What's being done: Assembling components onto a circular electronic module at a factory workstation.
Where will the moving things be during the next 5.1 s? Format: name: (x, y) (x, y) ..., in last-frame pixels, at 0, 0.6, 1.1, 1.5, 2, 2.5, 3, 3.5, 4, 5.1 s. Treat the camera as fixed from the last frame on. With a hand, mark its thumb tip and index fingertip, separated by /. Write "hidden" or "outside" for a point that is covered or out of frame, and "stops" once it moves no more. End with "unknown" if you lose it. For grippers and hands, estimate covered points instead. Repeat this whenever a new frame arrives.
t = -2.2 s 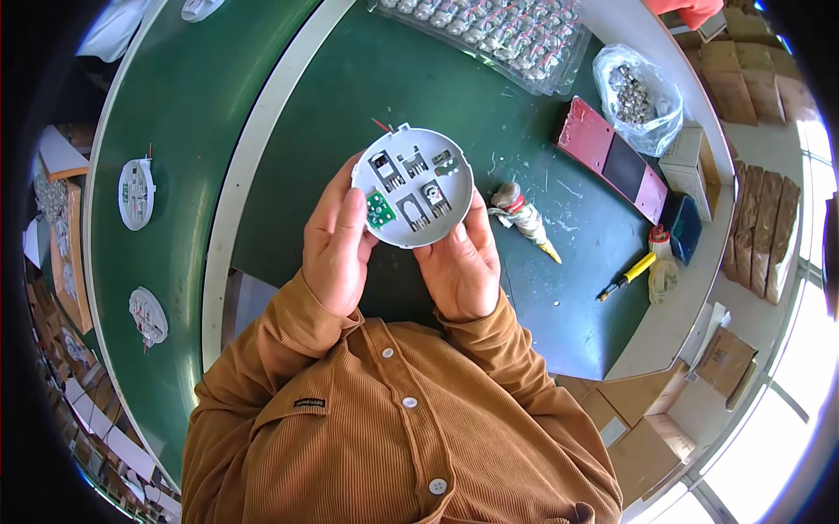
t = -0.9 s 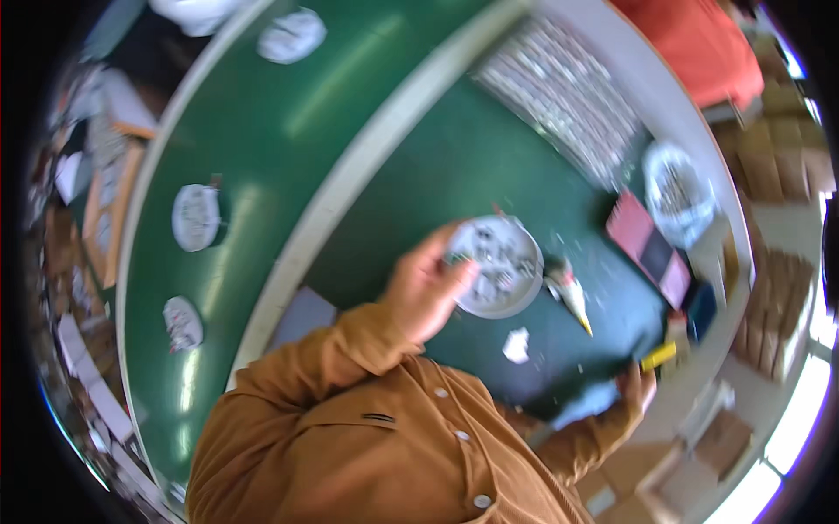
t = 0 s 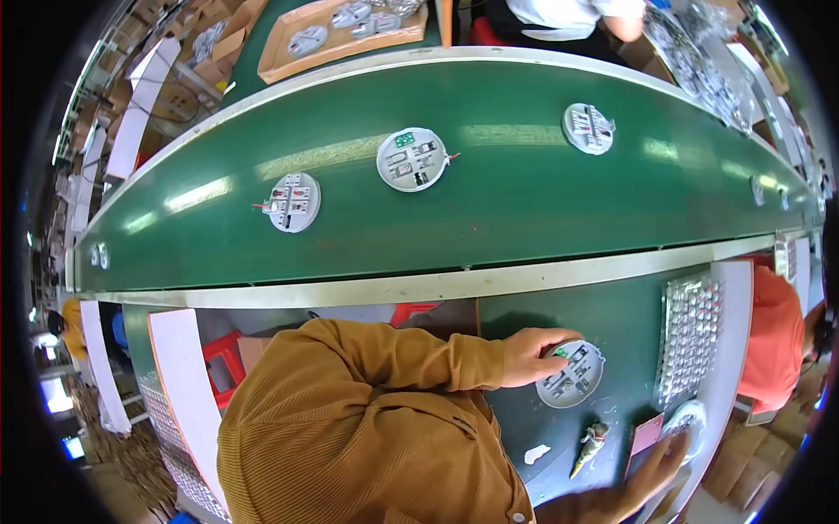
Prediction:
round white module with green circuit board: (569, 373) (548, 346) (562, 356) (556, 324) (586, 371) (573, 335) (594, 371) (596, 368) hidden (597, 370)
round white module with green circuit board: (589, 128) (590, 123) (655, 310) stops
yellow-handled screwdriver: hidden hidden hidden (620, 503) (585, 504) (618, 494) (620, 506) (636, 482) (636, 474) (643, 459)
left hand: (563, 367)/(582, 345) (532, 340)/(553, 314) (546, 347)/(563, 322) (554, 312)/(571, 295) (586, 354)/(602, 337) (574, 319)/(588, 303) (591, 358)/(609, 338) (591, 357)/(609, 337) unknown
right hand: (664, 442)/(679, 432) (579, 137)/(608, 108) (632, 318)/(665, 286) (630, 346)/(672, 332) (571, 501)/(560, 507) (604, 485)/(601, 483) (617, 487)/(623, 487) (622, 462)/(633, 467) (616, 452)/(630, 458) (620, 438)/(633, 444)

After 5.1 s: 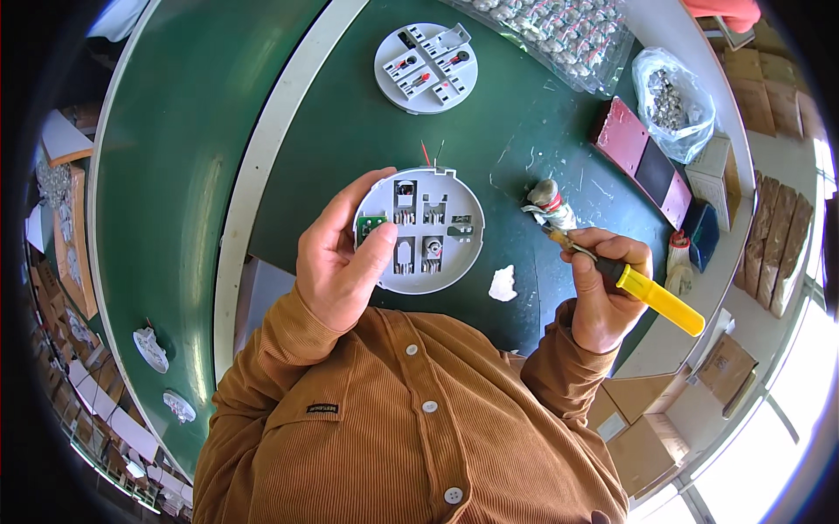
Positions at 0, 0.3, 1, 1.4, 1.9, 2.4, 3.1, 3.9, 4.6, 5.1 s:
round white module with green circuit board: (419, 231) (424, 229) (433, 234) (433, 244) (439, 245) (446, 243) (453, 245) (468, 268) (473, 278) hidden
yellow-handled screwdriver: (632, 282) (627, 275) (540, 268) (514, 290) (520, 290) (549, 279) (573, 236) (612, 277) (631, 341) (618, 356)
left hand: (390, 234)/(391, 177) (394, 235)/(396, 176) (405, 251)/(415, 187) (415, 257)/(417, 194) (423, 261)/(422, 199) (427, 259)/(430, 196) (432, 261)/(435, 196) (424, 276)/(432, 212) (432, 281)/(437, 216) unknown
right hand: (572, 261)/(604, 251) (549, 263)/(582, 250) (465, 257)/(486, 242) (461, 267)/(483, 251) (463, 269)/(488, 253) (474, 269)/(503, 252) (493, 267)/(523, 238) (540, 274)/(533, 258) (527, 325)/(549, 298) (518, 332)/(538, 310)

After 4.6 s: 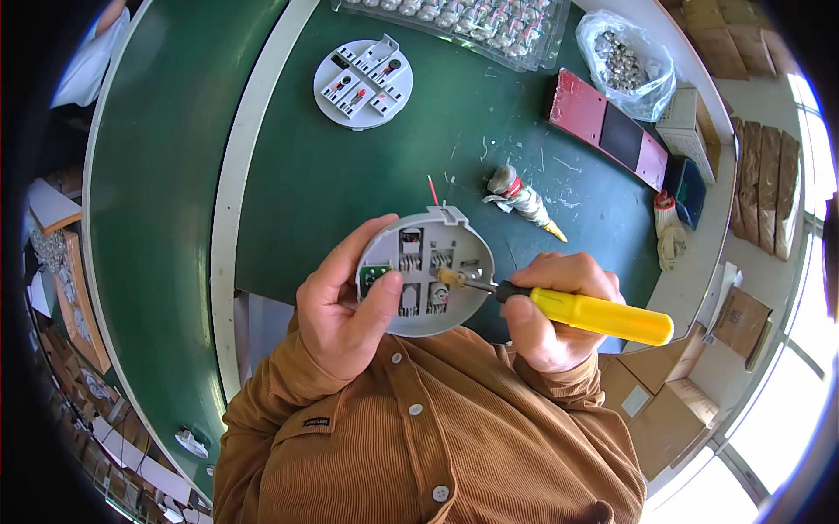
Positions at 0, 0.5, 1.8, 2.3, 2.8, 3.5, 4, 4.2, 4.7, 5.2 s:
round white module with green circuit board: (425, 274) hidden (398, 263) (390, 269) (331, 288) (88, 261) (78, 299) stops
round white module with green circuit board: (363, 84) (363, 84) (363, 84) (363, 84) (363, 84) (363, 84) (363, 84) (363, 84) (369, 99) (416, 181)
yellow-handled screwdriver: (560, 307) (548, 322) (661, 278) (651, 275) (649, 254) (648, 259) (656, 277) stops
taped glue bottle with yellow nozzle: (523, 200) (523, 200) (523, 200) (523, 200) (523, 200) (523, 200) (523, 200) (523, 200) (563, 202) (581, 224)
right hand: (495, 313)/(511, 282) (486, 322)/(501, 296) (651, 284)/(657, 285) (644, 285)/(652, 281) (639, 273)/(640, 269) (643, 271)/(650, 268) (630, 274)/(650, 267) (572, 228)/(595, 203) (544, 202)/(566, 172) (616, 94)/(618, 87)

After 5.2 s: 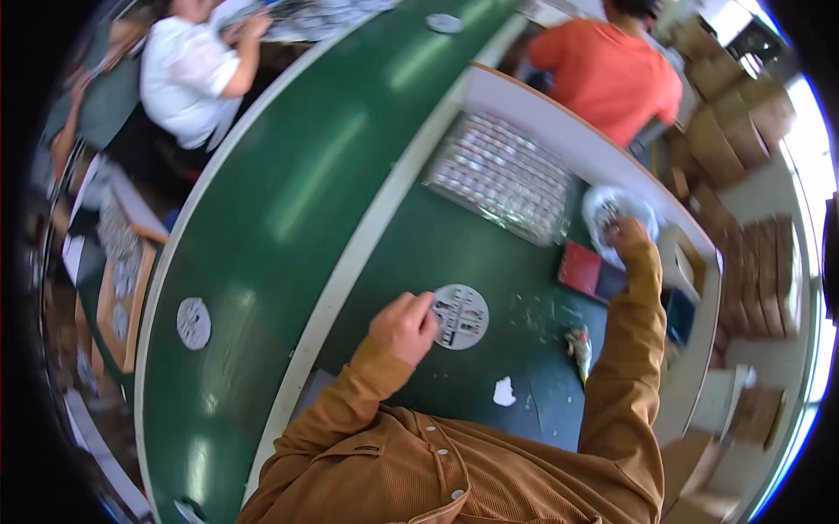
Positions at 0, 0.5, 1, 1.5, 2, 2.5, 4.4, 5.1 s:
round white module with green circuit board: (456, 317) (451, 304) (449, 305) (448, 310) (450, 314) (447, 307) stops
left hand: (422, 311)/(430, 299) (438, 324)/(433, 281) (444, 338)/(440, 286) (446, 339)/(439, 286) (449, 344)/(441, 295) (448, 336)/(440, 288) (431, 333)/(424, 278) (436, 333)/(421, 280)
right hand: (610, 239)/(612, 232) (623, 219)/(623, 215) (458, 319)/(450, 305) (485, 272)/(489, 258) (518, 154)/(532, 148) (532, 158)/(536, 147) (436, 317)/(439, 310) (436, 321)/(437, 312)

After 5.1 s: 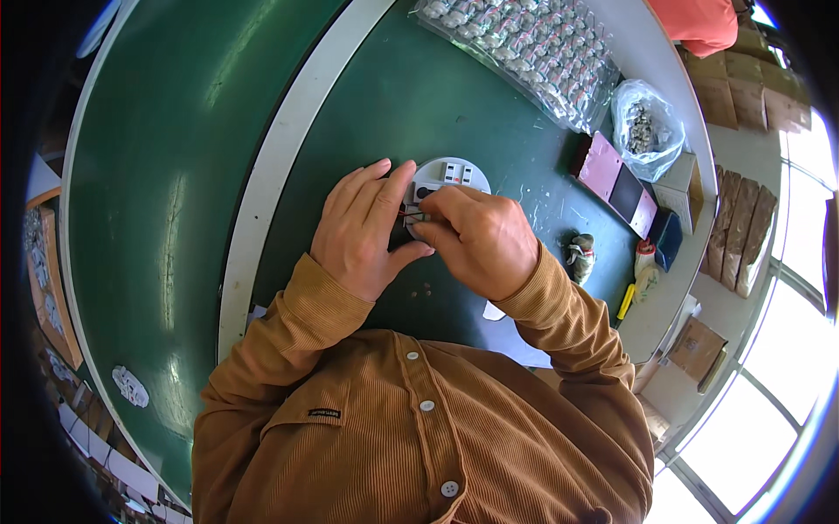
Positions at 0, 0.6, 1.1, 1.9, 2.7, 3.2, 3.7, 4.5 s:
round white module with green circuit board: (447, 199) (446, 204) (444, 205) (447, 206) (447, 206) (473, 228) (461, 231) (482, 205)
taped glue bottle with yellow nozzle: (579, 261) (579, 261) (449, 234) (525, 248) (515, 213) (531, 227) stops
small silver motor with wires: (414, 221) (417, 215) (412, 219) hidden hidden (443, 242) (438, 223) hidden
left hand: (426, 242)/(413, 168) (414, 233)/(416, 192) (404, 229)/(417, 199) (433, 230)/(455, 194) (436, 242)/(455, 188) (449, 264)/(475, 220) (448, 264)/(443, 258) (461, 230)/(461, 218)
right hand: (431, 230)/(434, 218) (564, 262)/(601, 242) (494, 253)/(490, 224) (525, 272)/(537, 235) (503, 245)/(504, 219) (537, 194)/(459, 161) (507, 236)/(446, 161) (536, 214)/(483, 146)

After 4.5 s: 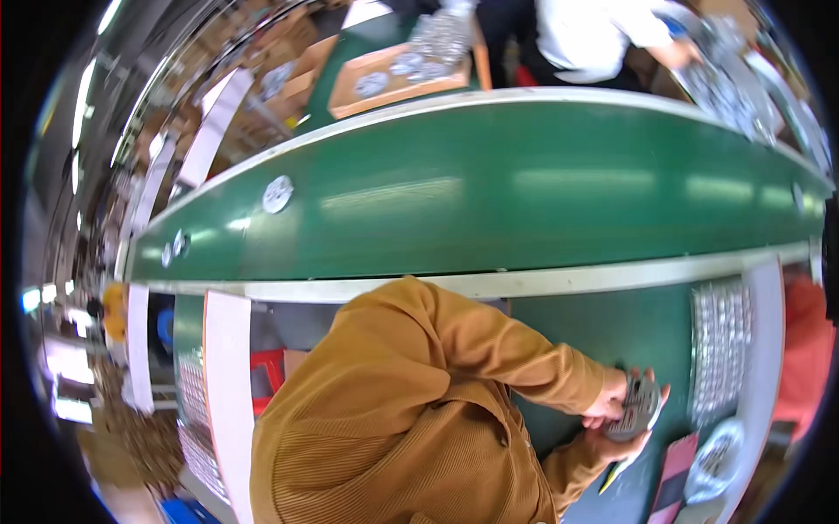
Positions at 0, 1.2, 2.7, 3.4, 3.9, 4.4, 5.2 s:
round white module with green circuit board: (633, 406) (629, 403) (611, 370) stops
left hand: (614, 406)/(620, 401) (603, 410)/(604, 407) (641, 346)/(616, 351) stops
right hand: (647, 436)/(661, 382) (637, 426)/(656, 379) (607, 408)/(626, 376) (600, 412)/(626, 375) stops

